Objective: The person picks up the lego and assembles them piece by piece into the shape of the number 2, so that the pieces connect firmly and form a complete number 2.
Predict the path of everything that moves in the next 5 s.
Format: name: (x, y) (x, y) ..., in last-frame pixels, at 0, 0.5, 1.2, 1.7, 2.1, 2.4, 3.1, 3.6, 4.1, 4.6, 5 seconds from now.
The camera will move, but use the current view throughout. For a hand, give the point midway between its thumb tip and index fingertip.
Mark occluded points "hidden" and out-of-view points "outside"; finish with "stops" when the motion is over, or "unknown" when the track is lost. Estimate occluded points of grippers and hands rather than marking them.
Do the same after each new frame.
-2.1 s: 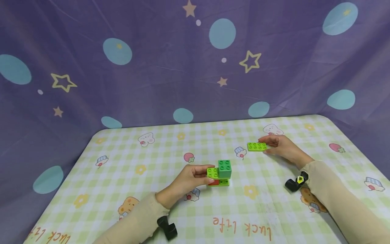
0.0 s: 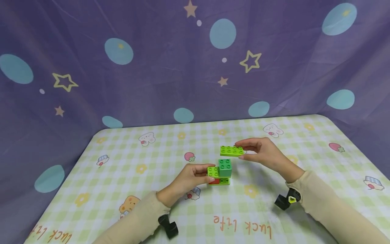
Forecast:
lime green flat lego plate: (232, 150) (224, 157) (219, 162) stops
right hand: (233, 151) (225, 157) (220, 162) (219, 162) (218, 162) (218, 163) (218, 163) (218, 163) (218, 163) (221, 163) (227, 164)

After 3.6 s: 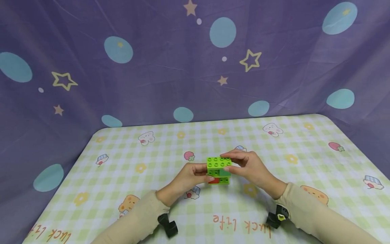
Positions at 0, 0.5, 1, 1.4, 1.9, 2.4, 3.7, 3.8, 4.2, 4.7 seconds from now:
right hand: (218, 163) (218, 162) (220, 162) (227, 163) (227, 168) stops

